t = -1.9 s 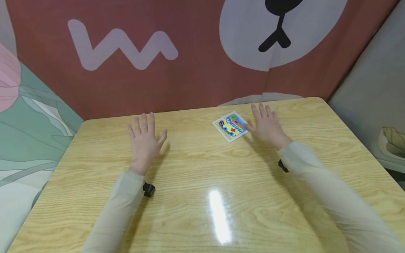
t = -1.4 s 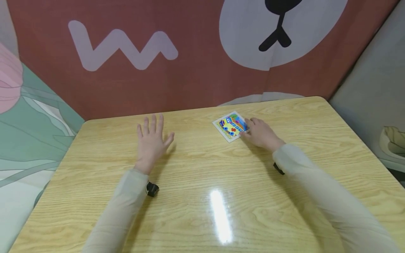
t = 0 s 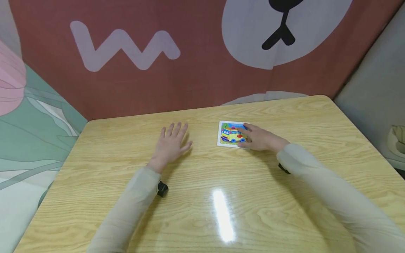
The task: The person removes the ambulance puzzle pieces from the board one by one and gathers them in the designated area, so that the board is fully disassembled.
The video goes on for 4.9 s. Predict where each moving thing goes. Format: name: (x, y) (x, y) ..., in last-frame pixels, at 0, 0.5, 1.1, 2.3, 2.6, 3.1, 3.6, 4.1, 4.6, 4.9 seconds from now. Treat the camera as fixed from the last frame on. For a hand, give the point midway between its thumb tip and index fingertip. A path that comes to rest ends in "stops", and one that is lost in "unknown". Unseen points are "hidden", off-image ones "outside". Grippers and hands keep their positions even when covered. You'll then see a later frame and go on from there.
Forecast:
white ambulance puzzle board: (233, 134) (231, 138) (225, 147) stops
green corner puzzle piece: (225, 126) (225, 126) (225, 126) (225, 126) (215, 138) stops
right hand: (239, 136) (237, 140) (231, 146) (216, 140) stops

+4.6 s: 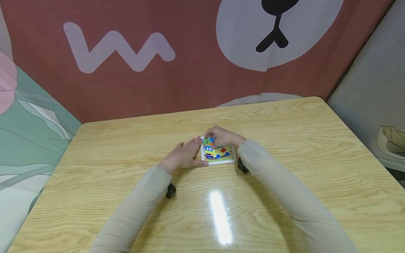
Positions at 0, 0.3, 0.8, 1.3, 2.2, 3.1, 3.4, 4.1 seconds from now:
green corner puzzle piece: (209, 141) (209, 141) (209, 141) (209, 141) (208, 141) (210, 137) (219, 128) (240, 124)
right hand: (210, 144) (209, 144) (209, 143) (209, 144) (209, 142) (213, 132) (223, 124) (242, 119)

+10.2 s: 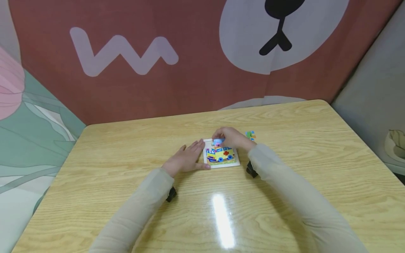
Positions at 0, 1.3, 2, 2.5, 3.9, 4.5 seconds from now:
blue puzzle piece with red siren: (218, 142) (219, 142) (219, 142) (219, 142) (238, 131) (259, 128)
right hand: (217, 143) (218, 143) (221, 143) (222, 142) (242, 129) (262, 124)

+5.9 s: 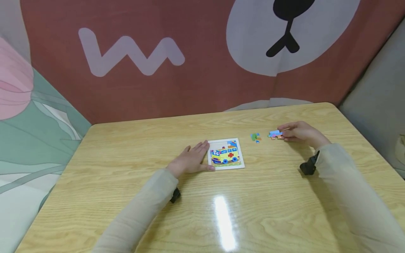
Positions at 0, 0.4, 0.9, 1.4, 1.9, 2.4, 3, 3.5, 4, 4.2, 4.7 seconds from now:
right hand: (281, 131) (282, 131) (283, 131) (268, 125) (240, 139) (233, 145) stops

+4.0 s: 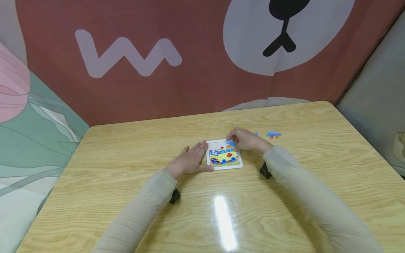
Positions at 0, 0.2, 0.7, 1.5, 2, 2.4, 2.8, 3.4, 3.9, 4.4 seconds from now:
blue and orange corner puzzle piece: (231, 143) (231, 143) (231, 143) (233, 136) (253, 128) (268, 125) (281, 128) (293, 130) stops
right hand: (232, 145) (231, 145) (232, 145) (238, 136) (255, 125) (271, 123) (284, 124) (297, 126) stops

